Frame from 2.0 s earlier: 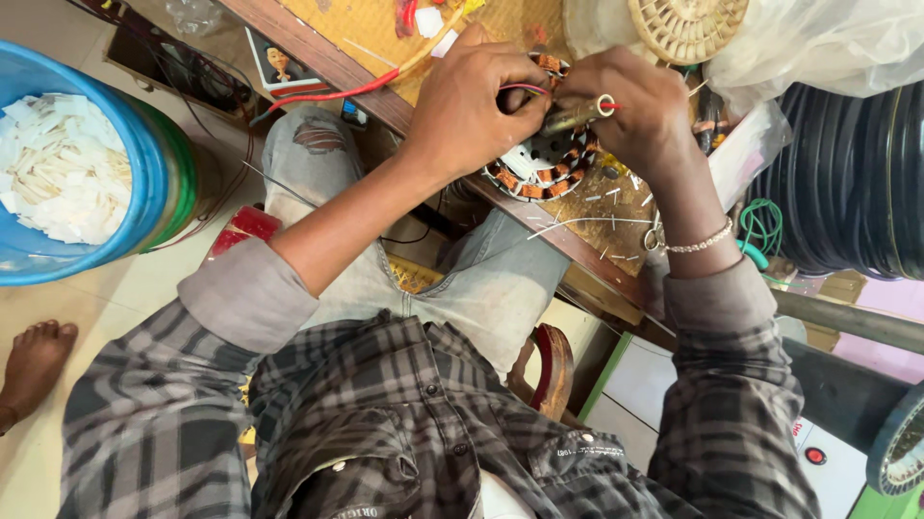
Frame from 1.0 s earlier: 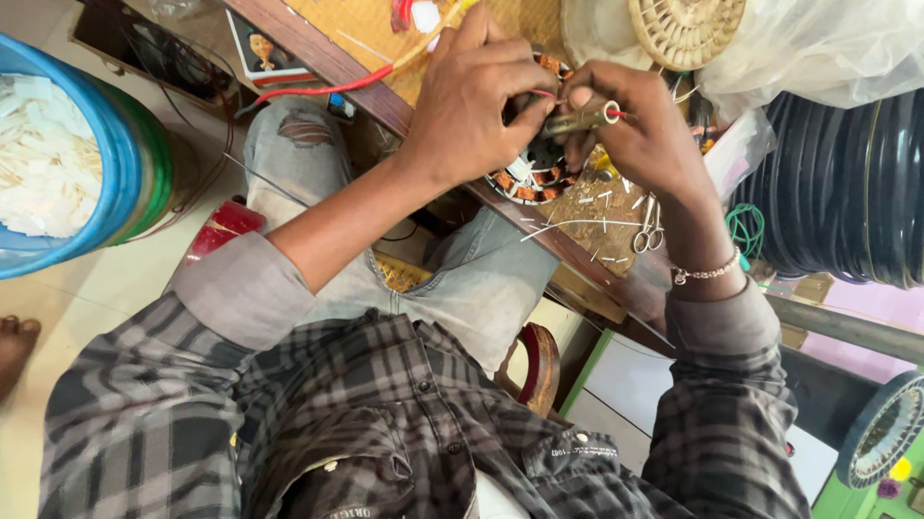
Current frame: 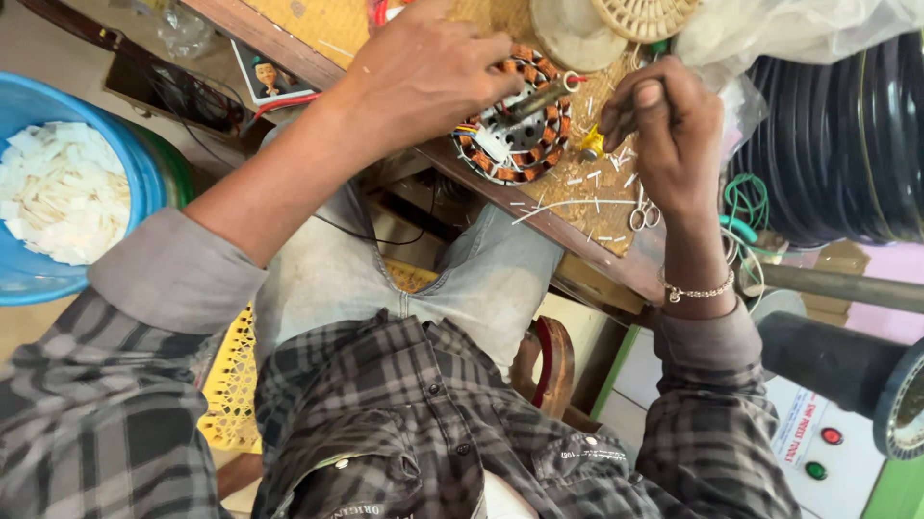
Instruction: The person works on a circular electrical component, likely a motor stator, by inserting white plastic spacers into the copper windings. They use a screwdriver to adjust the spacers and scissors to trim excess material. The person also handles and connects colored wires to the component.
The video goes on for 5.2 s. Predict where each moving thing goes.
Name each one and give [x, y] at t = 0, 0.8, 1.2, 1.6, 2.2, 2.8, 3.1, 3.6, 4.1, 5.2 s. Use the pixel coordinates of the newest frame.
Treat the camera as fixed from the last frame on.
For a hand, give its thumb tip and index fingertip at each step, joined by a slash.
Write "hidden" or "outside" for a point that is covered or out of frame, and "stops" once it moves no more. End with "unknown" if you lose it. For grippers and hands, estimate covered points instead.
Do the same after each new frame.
circular motor stator with copper windings and shaft: [514, 121] [522, 112] [523, 109] [526, 104] [516, 103] [521, 96] [518, 114] [522, 105] [532, 104] [508, 104]
short red wire sleeve: [580, 79] [566, 64] [572, 69] [580, 74] [569, 79] [599, 44] [618, 65] [548, 42] [596, 54] [592, 61]
left hand: [483, 82]/[507, 77] [484, 89]/[495, 90] [477, 85]/[488, 83] [469, 114]/[487, 99] [474, 120]/[489, 105] [473, 122]/[476, 106] [486, 92]/[492, 68] [491, 120]/[499, 109] [487, 123]/[519, 56] [469, 93]/[468, 86]
right hand: [646, 76]/[620, 99] [586, 59]/[578, 51] [581, 53]/[579, 48] [618, 49]/[600, 49] [557, 78]/[570, 65] [595, 52]/[605, 45] [615, 67]/[622, 60] [544, 66]/[561, 53] [589, 54]/[594, 58] [638, 46]/[630, 46]

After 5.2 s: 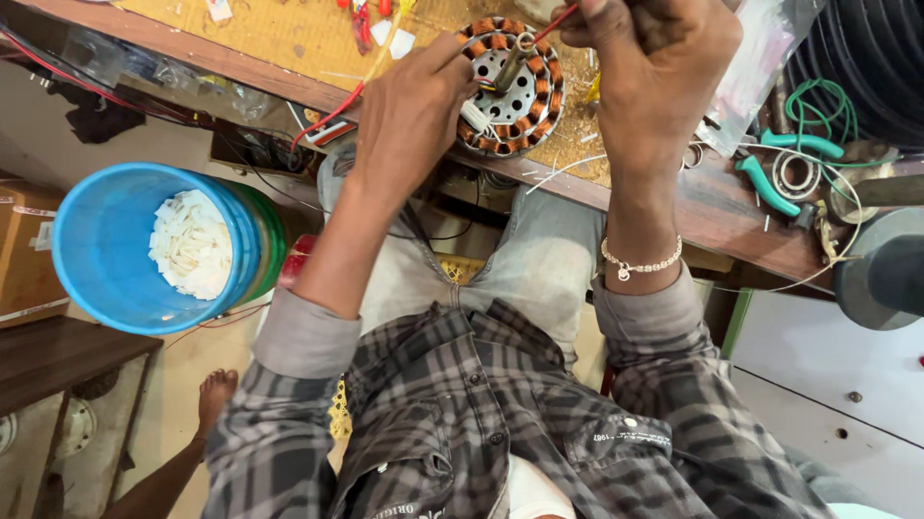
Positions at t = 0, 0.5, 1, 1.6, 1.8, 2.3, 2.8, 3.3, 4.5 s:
circular motor stator with copper windings and shaft: [502, 88] [507, 88] [512, 95] [509, 90] [507, 84] [514, 88] [511, 94] [528, 89] [529, 95]
short red wire sleeve: [557, 22] [579, 16] [637, 20] [695, 23] stops
left hand: [462, 89]/[457, 84] [465, 88]/[475, 78] [487, 99]/[481, 52] [475, 100]/[477, 77] [473, 109]/[481, 81] [500, 121]/[490, 76] [505, 147]/[494, 110] [513, 95]/[501, 35] [508, 60]/[510, 57]
right hand: outside [560, 15]/[565, 8] unknown

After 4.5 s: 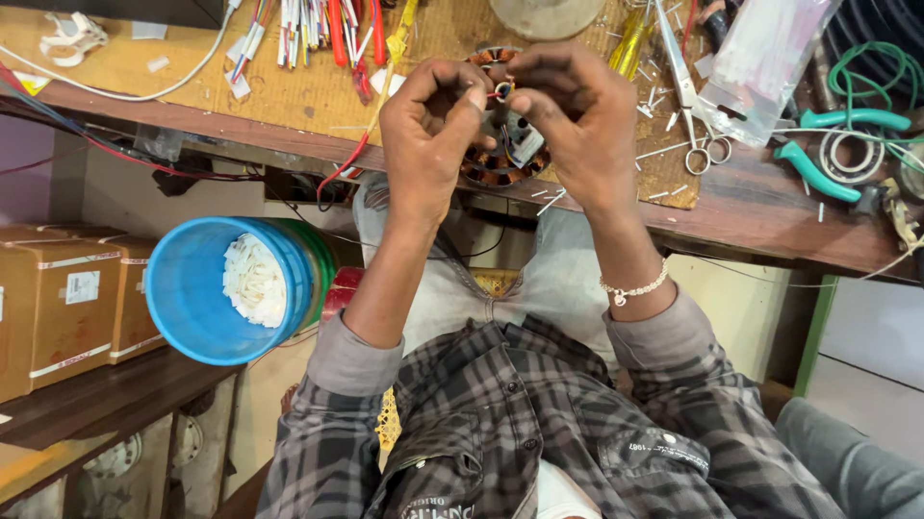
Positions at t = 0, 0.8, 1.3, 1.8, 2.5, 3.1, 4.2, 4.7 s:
left hand: [476, 92]/[478, 89] [499, 87]/[501, 63] [510, 89]/[505, 60] [508, 94]/[502, 66] [510, 94]/[501, 75] [506, 86]/[494, 68] [497, 82]/[492, 58] [512, 77]/[473, 51]
right hand: [512, 89]/[518, 72] [512, 95]/[525, 71] [523, 87]/[526, 72] [522, 98]/[532, 76] [529, 92]/[539, 75] [524, 84]/[528, 68] [514, 86]/[513, 76] [521, 73]/[519, 68]

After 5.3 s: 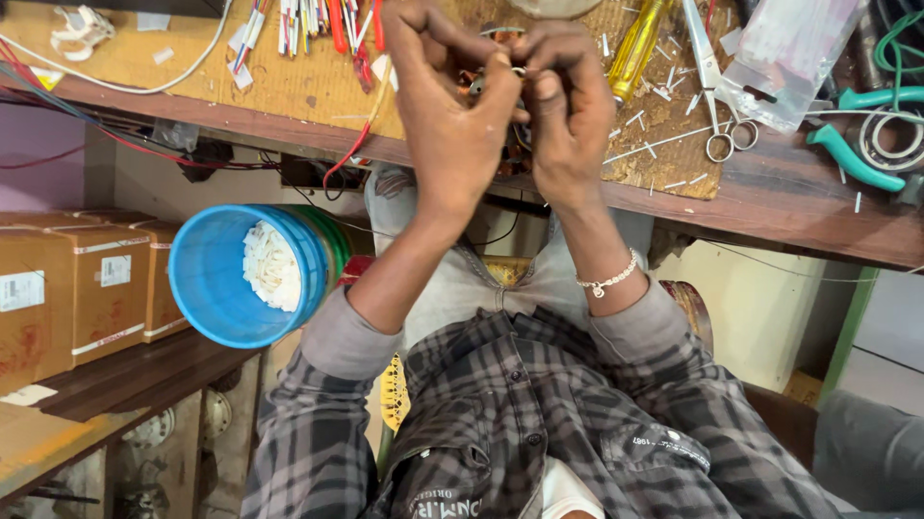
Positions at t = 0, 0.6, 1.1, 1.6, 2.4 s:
circular motor stator with copper windings and shaft: [513, 107] [499, 102] [491, 98] [490, 99] [486, 104]
left hand: [503, 52]/[455, 27] [489, 74]/[480, 53] [475, 67]/[482, 62] [459, 65]/[471, 59] [451, 72]/[466, 67]
right hand: [532, 69]/[528, 64] [544, 63]/[537, 56] [582, 55]/[575, 48] [510, 43]/[501, 24] [501, 17]/[501, 36]

